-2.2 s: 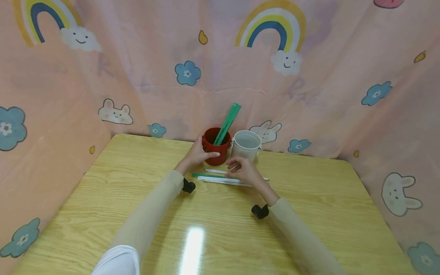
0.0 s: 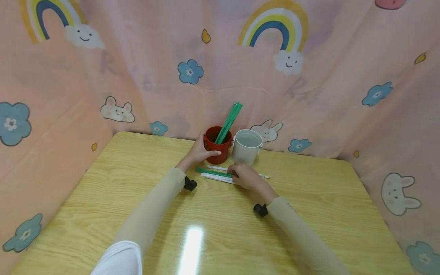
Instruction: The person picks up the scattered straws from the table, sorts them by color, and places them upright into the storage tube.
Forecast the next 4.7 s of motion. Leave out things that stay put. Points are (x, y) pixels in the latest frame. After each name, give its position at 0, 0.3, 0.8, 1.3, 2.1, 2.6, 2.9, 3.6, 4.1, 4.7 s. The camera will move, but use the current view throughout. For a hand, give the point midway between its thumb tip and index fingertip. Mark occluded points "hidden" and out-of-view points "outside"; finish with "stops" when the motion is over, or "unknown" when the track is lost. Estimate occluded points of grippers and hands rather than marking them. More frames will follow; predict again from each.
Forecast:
green wrapped straw: (228, 175) (229, 174) (236, 172) (240, 167) (235, 146) (244, 125) (250, 120) (238, 125) (230, 128) (230, 128)
right hand: (237, 174) (238, 174) (244, 174) (250, 170) (242, 147) (247, 131) (250, 124) (244, 127) (238, 129) (252, 133)

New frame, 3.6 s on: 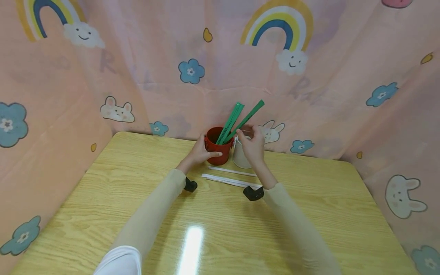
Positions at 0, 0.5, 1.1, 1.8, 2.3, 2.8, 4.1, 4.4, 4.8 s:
green wrapped straw: (240, 126) (231, 129) stops
left hand: (223, 141) (223, 141) (223, 141) (223, 142) (223, 142) (223, 142) (217, 160) (228, 171) (239, 174)
right hand: (246, 127) (240, 129) (254, 134) (260, 138) (258, 140) (256, 142) (257, 146) stops

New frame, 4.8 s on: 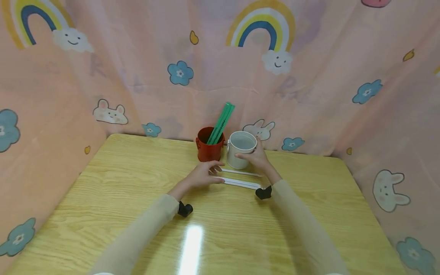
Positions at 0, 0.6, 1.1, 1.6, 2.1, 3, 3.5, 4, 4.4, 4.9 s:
white wrapped straw with dark tip: (229, 180) (229, 180) (226, 178) (226, 178) (224, 178) (219, 171) (216, 158) (221, 146) (226, 133) (235, 120)
left hand: (230, 172) (234, 180) (230, 178) (230, 179) (227, 181) (220, 173) (219, 162) (223, 151) (231, 138) (241, 124)

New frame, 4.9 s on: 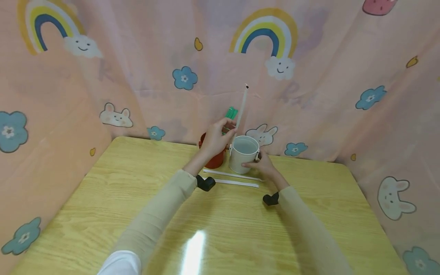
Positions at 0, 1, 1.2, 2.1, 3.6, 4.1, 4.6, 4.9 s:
white wrapped straw with dark tip: (238, 124) (254, 149) stops
left hand: (243, 128) (256, 133) (255, 135) (247, 155) (232, 179) (230, 182) (227, 184) (225, 183)

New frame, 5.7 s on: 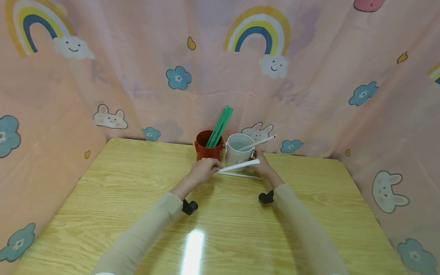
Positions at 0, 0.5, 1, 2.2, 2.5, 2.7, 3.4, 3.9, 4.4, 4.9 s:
wide white wrapped straw: (224, 170) (229, 156) (238, 140) (246, 131) (250, 135) (252, 140) (251, 145) stops
left hand: (227, 169) (234, 156) (242, 140) (251, 130) (251, 138) (252, 143) (246, 147) (238, 164) (233, 173) (232, 177)

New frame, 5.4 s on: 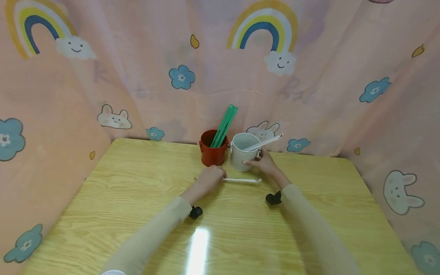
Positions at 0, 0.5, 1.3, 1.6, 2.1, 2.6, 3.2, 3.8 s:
thin white wrapped straw: (228, 180) (226, 173) (226, 156) (230, 147) (242, 131) (249, 122) (258, 141) (258, 144)
left hand: (231, 178) (227, 174) (231, 159) (235, 151) (246, 135) (255, 126) (260, 145) (256, 143)

